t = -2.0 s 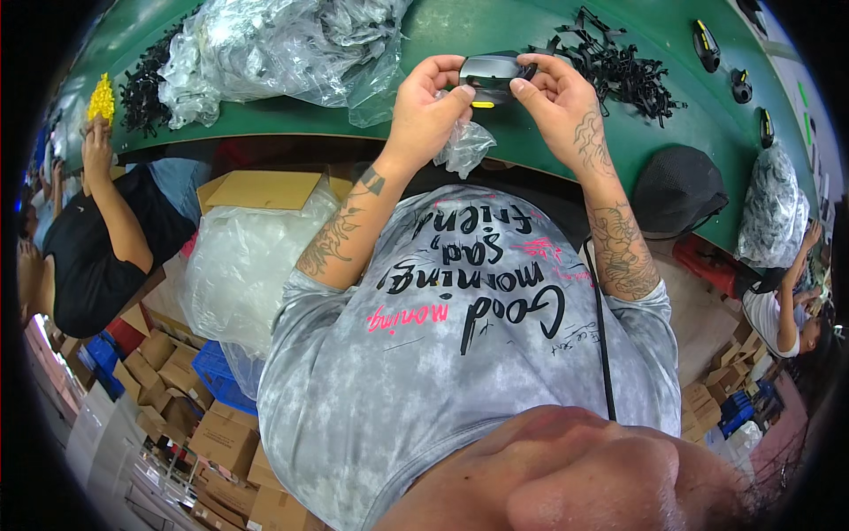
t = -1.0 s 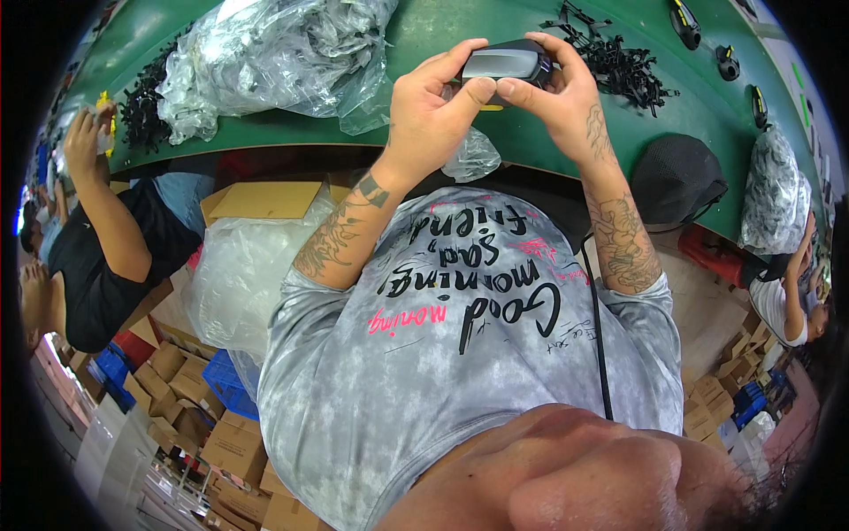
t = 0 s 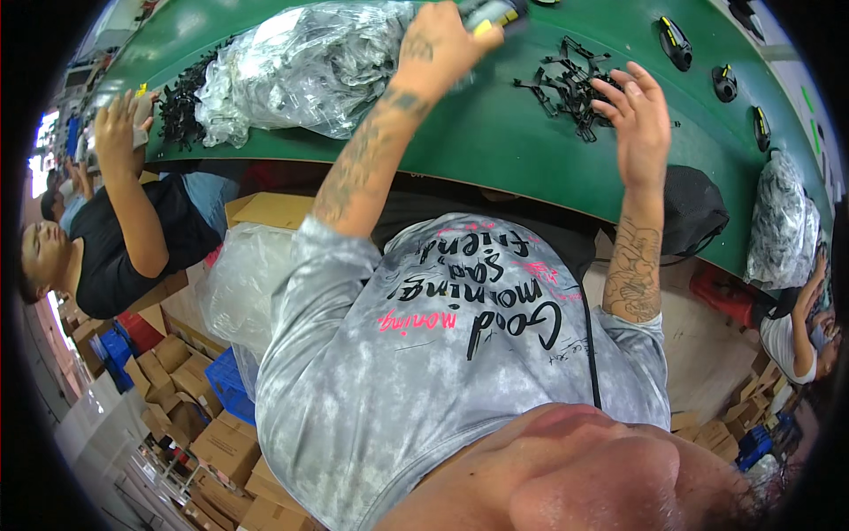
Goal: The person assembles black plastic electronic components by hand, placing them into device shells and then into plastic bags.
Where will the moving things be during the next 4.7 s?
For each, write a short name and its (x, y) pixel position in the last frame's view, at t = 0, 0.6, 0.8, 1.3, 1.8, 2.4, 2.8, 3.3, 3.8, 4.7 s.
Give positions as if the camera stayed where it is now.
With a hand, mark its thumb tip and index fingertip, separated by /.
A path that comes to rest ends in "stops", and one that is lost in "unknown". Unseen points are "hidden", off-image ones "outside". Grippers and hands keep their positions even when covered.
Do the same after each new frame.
black and silver mouse shell: (494, 15) outside outside outside outside outside outside hidden hidden hidden
black and silver mouse shell: hidden hidden hidden hidden hidden hidden outside outside (508, 83) (535, 74)
small clear plastic bag: hidden hidden (356, 77) (474, 106) (466, 74) (431, 58) (441, 51) (453, 44) (450, 114) (480, 111)
small black plastic clip: hidden hidden hidden (482, 92) (504, 92) (524, 92) (509, 123) (499, 129) (539, 76) hidden
left hand: (495, 36)/outside (340, 91)/(338, 97) (333, 72)/(331, 77) (420, 40)/(432, 59) (453, 45)/(500, 83) (421, 24)/(434, 7) outside (490, 25)/outside (479, 102)/(478, 70) (523, 96)/(508, 59)
right hand: (634, 83)/(627, 63) (636, 133)/(633, 119) (589, 105)/(588, 90) (501, 87)/(499, 95) (548, 49)/(536, 44) (541, 113)/(536, 88) (521, 138)/(543, 121) (509, 136)/(504, 119) (528, 93)/(530, 92) (544, 87)/(573, 82)

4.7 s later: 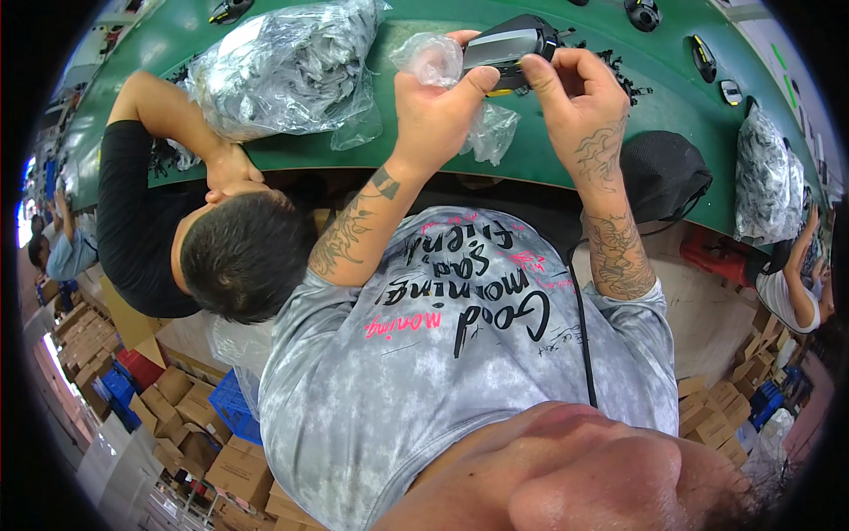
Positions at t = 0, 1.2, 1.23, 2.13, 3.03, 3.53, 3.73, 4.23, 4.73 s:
black and silver mouse shell: (509, 53) (545, 75) (539, 66) hidden hidden hidden hidden hidden hidden
small clear plastic bag: (458, 93) (520, 88) (513, 76) (284, 171) (450, 135) (458, 145) (451, 148) (426, 121) (450, 122)
small clear plastic bag: hidden hidden hidden (333, 90) (490, 62) (484, 62) (490, 68) (486, 43) (477, 34)
small black plastic clip: hidden hidden hidden hidden (504, 62) (497, 59) (494, 58) (487, 55) (464, 23)
left hand: (499, 75)/(481, 41) (518, 110)/(513, 51) (511, 93)/(498, 41) (257, 131)/(261, 112) (479, 59)/(499, 39) (492, 88)/(502, 34) (482, 106)/(494, 23) (475, 78)/(467, 19) (452, 37)/(462, 62)
right hand: (519, 65)/(547, 59) (568, 53)/(556, 51) (576, 49)/(566, 45) (354, 90)/(350, 81) (545, 33)/(543, 28) (525, 59)/(514, 51) (522, 62)/(519, 50) (509, 80)/(515, 74) (502, 83)/(513, 78)

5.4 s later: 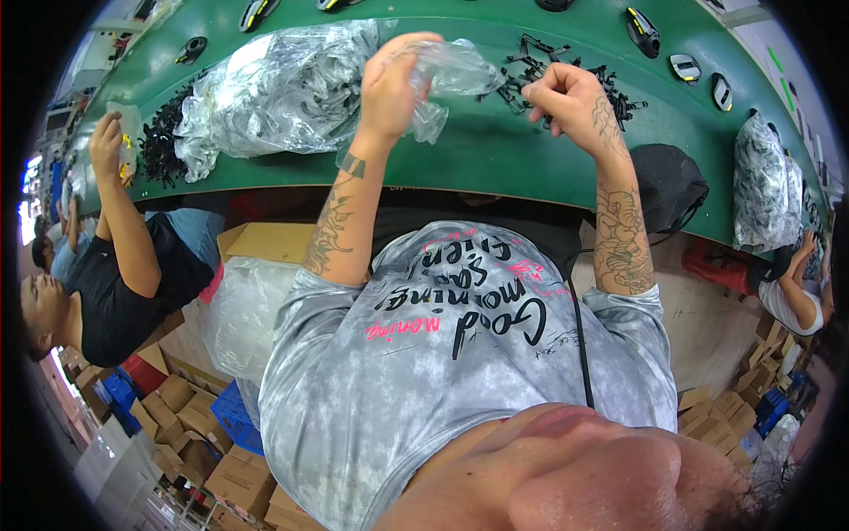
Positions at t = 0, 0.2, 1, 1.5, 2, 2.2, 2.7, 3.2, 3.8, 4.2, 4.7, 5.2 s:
black and silver mouse shell: hidden hidden outside (458, 47) (495, 62) (497, 58) (508, 67) (506, 73) hidden hidden hidden hidden
small clear plastic bag: (458, 69) (469, 100) (443, 100) (428, 100) (464, 151) (461, 140) (471, 145) (480, 113) hidden hidden hidden (407, 169)
small clear plastic bag: hidden hidden hidden hidden hidden hidden hidden hidden hidden (335, 71) (348, 80) (503, 83)
small black plastic clip: (515, 90) (493, 116) (468, 137) (494, 127) (532, 56) hidden hidden hidden hidden hidden hidden hidden
left hand: (422, 54)/(446, 47) (449, 53)/(473, 46) outside (427, 33)/(435, 15) (483, 87)/(477, 32) (479, 67)/(476, 29) (489, 73)/(483, 32) (503, 103)/(489, 32) outside (328, 72)/(317, 83) (308, 62)/(311, 80) (453, 136)/(430, 137)
right hand: (521, 90)/(536, 102) (508, 118)/(524, 122) (474, 153)/(479, 127) (505, 118)/(504, 120) (523, 72)/(526, 76) (520, 76)/(531, 81) (502, 81)/(535, 36) (537, 53)/(525, 40) (584, 56)/(560, 39) (588, 95)/(579, 81) (514, 99)/(508, 87) (543, 55)/(532, 68)

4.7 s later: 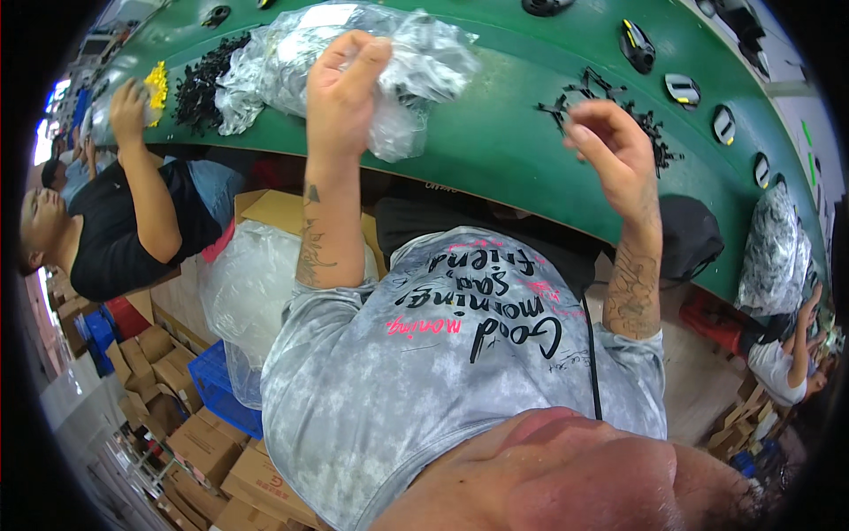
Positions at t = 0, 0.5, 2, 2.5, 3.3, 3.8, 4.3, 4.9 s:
black and silver mouse shell: (547, 4) hidden outside outside (574, 98) (584, 98) (588, 96) (582, 103)
small clear plastic bag: (424, 69) (571, 109) hidden hidden (549, 164) (564, 172) (574, 171) (556, 162)
small black plastic clip: hidden (586, 79) (539, 169) (537, 146) (581, 132) (617, 110) hidden hidden
left hand: (388, 41)/(387, 59) (516, 148)/(492, 144) outside outside (563, 107)/(566, 58) (571, 115)/(581, 64) (579, 106)/(580, 65) (567, 116)/(572, 76)
right hand: (575, 126)/(570, 113) (610, 92)/(596, 100) (549, 169)/(537, 157) (529, 172)/(547, 152) (591, 146)/(592, 153) (609, 118)/(620, 95) (588, 111)/(613, 74) (618, 84)/(601, 74)

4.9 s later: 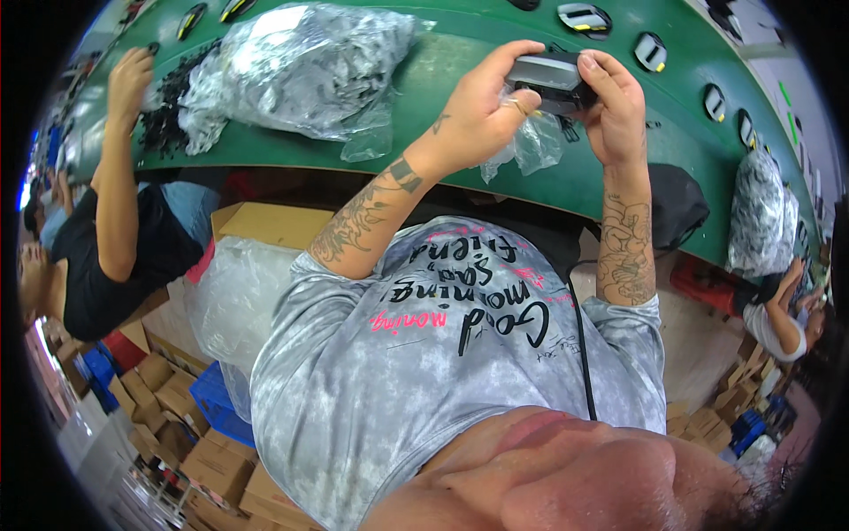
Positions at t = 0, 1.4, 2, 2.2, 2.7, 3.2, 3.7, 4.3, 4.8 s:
black and silver mouse shell: (550, 81) hidden hidden hidden hidden hidden outside hidden hidden
black and silver mouse shell: (576, 1) (576, 1) (576, 1) (576, 1) (576, 1) (576, 1) outside (535, 52) (545, 60)
small clear plastic bag: (528, 143) (383, 130) (466, 129) (474, 122) (485, 122) hidden hidden hidden hidden
small clear plastic bag: hidden (407, 78) (503, 57) (516, 54) (516, 69) (418, 23) (452, 55) (516, 127) (522, 137)
small black plastic clip: hidden hidden (488, 44) (516, 49) (532, 68) (531, 129) (545, 162) (594, 60) (590, 62)
left hand: (536, 95)/(538, 54) (363, 55)/(375, 69) (443, 29)/(494, 42) (457, 27)/(484, 34) (452, 28)/(485, 47) outside outside (529, 68)/(531, 19) (547, 91)/(550, 34)
right hand: (587, 58)/(568, 50) (501, 110)/(497, 75) (557, 64)/(552, 89) (557, 64)/(550, 82) (537, 91)/(536, 95) (550, 109)/(548, 121) (555, 152)/(555, 131) (599, 65)/(580, 51) (581, 75)/(580, 65)

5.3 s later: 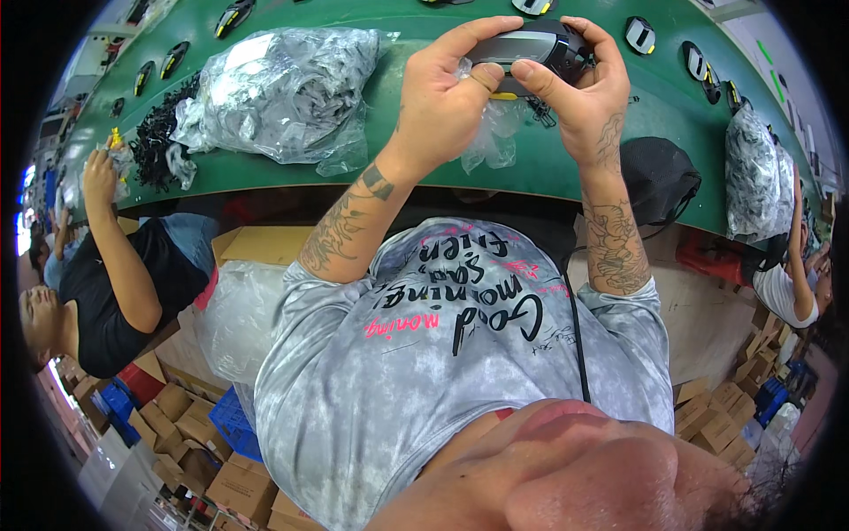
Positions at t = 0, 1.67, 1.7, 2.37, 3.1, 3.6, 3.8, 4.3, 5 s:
small clear plastic bag: hidden hidden hidden (365, 97) (478, 58) (489, 55) (489, 59) (492, 52) hidden
small black plastic clip: hidden hidden hidden hidden (505, 64) (482, 58) (492, 72) (566, 25) (480, 137)
left hand: (509, 69)/(514, 27) outside (323, 20)/outside (343, 117)/(335, 89) (470, 95)/(473, 66) (486, 69)/(486, 67) (489, 86)/(479, 82) (448, 82)/(444, 84) outside
right hand: (522, 65)/(553, 21) (593, 94)/(585, 78) (567, 96)/(560, 82) (384, 77)/(389, 81) (524, 36)/(516, 37) (528, 59)/(525, 44) (501, 73)/(501, 54) (574, 26)/(569, 27) (455, 143)/(469, 135)

